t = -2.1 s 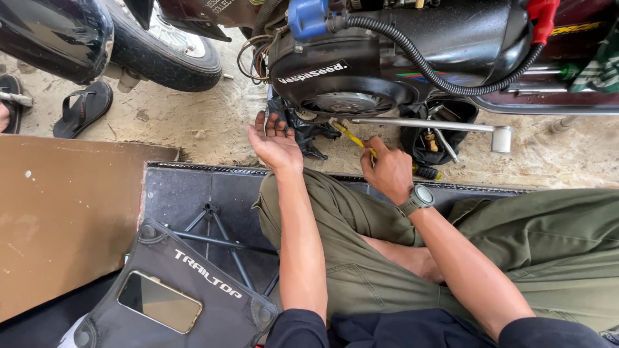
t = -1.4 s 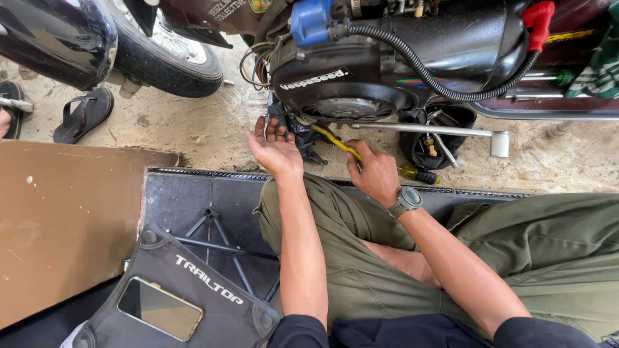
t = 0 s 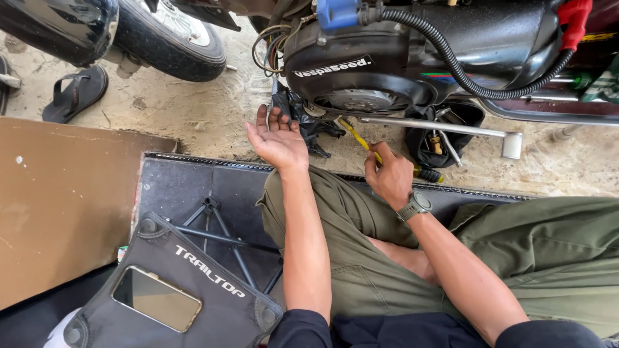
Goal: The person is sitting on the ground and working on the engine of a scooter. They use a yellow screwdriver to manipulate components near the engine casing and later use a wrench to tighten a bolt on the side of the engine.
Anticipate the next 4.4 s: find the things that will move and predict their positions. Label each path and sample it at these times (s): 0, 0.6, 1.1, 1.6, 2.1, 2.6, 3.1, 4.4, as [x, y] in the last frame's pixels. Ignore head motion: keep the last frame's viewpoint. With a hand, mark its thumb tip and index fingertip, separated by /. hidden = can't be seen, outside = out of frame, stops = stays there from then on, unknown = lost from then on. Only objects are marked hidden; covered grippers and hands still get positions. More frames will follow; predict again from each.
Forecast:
yellow-handled brush tool: [360, 139] [360, 141] [360, 144] [349, 137] [350, 127] [353, 127] [356, 129] [340, 125]
right hand: [373, 154]/[370, 151] [375, 154]/[371, 151] [372, 159]/[372, 155] [356, 147]/[365, 156] [357, 139]/[363, 149] [361, 137]/[366, 147] [362, 140]/[365, 151] [350, 138]/[360, 147]

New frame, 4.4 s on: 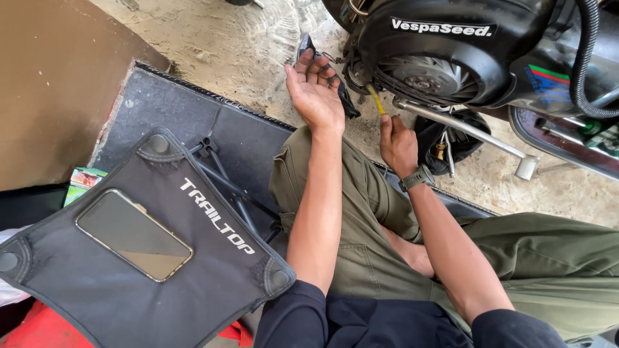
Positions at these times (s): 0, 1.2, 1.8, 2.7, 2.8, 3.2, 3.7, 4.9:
yellow-handled brush tool: [377, 102] [374, 106] [384, 108] [386, 112] [389, 117] [389, 117] [384, 128] [379, 120]
right hand: [385, 117]/[386, 131] [383, 121]/[387, 134] [391, 123]/[390, 139] [392, 125]/[393, 137] [396, 130]/[397, 141] [394, 130]/[390, 134] [389, 122]/[372, 121] [380, 115]/[370, 114]

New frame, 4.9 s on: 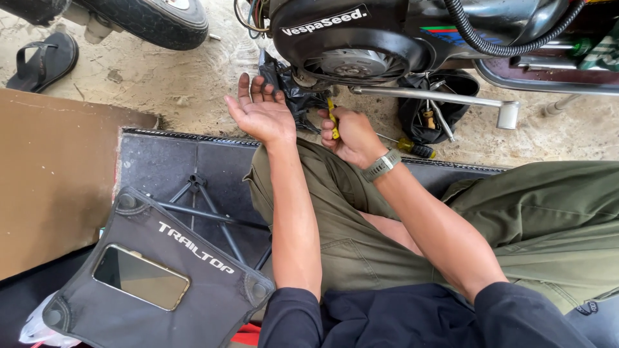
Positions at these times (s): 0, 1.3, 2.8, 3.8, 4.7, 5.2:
yellow-handled brush tool: [333, 117] [341, 102] [333, 120] [346, 118] [311, 107] [309, 105]
left hand: [227, 98]/[243, 79] [227, 100]/[244, 80] [227, 99]/[244, 79] [225, 103]/[241, 81] [217, 112]/[229, 90] [220, 111]/[231, 90]
right hand: [332, 112]/[322, 114] [344, 109]/[334, 111] [332, 113]/[322, 117] [347, 117]/[339, 116] [324, 122]/[318, 114] [324, 119]/[317, 110]

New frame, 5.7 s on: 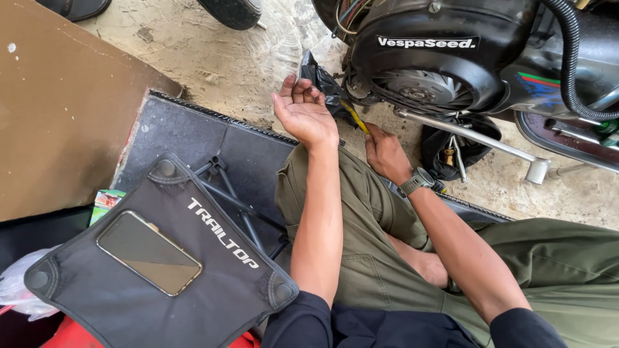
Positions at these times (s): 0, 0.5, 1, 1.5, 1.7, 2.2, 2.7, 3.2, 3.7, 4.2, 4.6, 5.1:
yellow-handled brush tool: [358, 120] [361, 119] [364, 120] [368, 120] [368, 120] [371, 120] [371, 128] [379, 130] [384, 127] [384, 125] [391, 126] [395, 126]
right hand: [370, 136]/[363, 124] [374, 136]/[366, 121] [378, 139]/[371, 124] [381, 139]/[376, 121] [381, 139]/[376, 122] [384, 137]/[379, 122] [387, 143]/[380, 129] [395, 144]/[387, 130] [399, 140]/[390, 125] [398, 141]/[391, 125] [404, 140]/[397, 126] [406, 140]/[400, 127]

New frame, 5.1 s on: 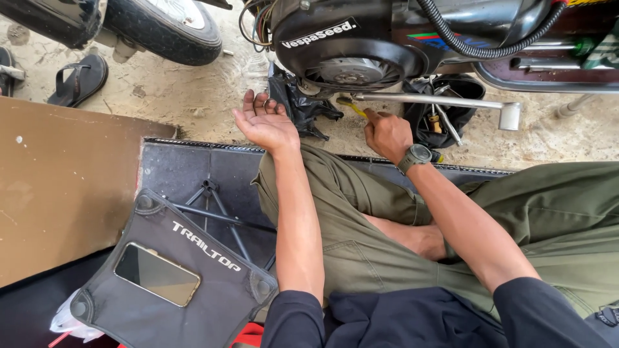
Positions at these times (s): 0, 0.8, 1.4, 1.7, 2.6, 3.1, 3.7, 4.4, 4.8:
yellow-handled brush tool: [358, 110] [353, 111] [312, 115] [308, 112] stops
left hand: [234, 112]/[249, 95] [231, 114]/[247, 96] [223, 122]/[235, 101] [222, 122]/[233, 101] [224, 118]/[235, 96] stops
right hand: [371, 121]/[365, 109] [367, 123]/[362, 114] [323, 127]/[324, 122] [317, 125]/[319, 120] [317, 123]/[320, 114] stops

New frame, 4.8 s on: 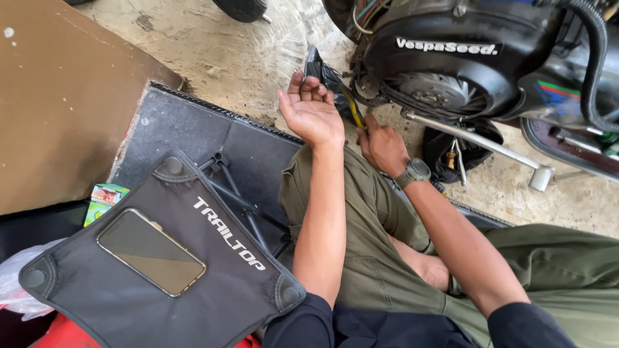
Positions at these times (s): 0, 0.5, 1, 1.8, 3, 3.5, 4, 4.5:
yellow-handled brush tool: [355, 113] [353, 112] [354, 114] [355, 115] [379, 105] [379, 105] [372, 99] [373, 103]
right hand: [360, 126]/[366, 124] [359, 125]/[363, 124] [361, 128]/[364, 127] [361, 129]/[362, 128] [393, 128]/[388, 126] [391, 126]/[386, 122] [386, 122]/[384, 115] [389, 122]/[383, 117]

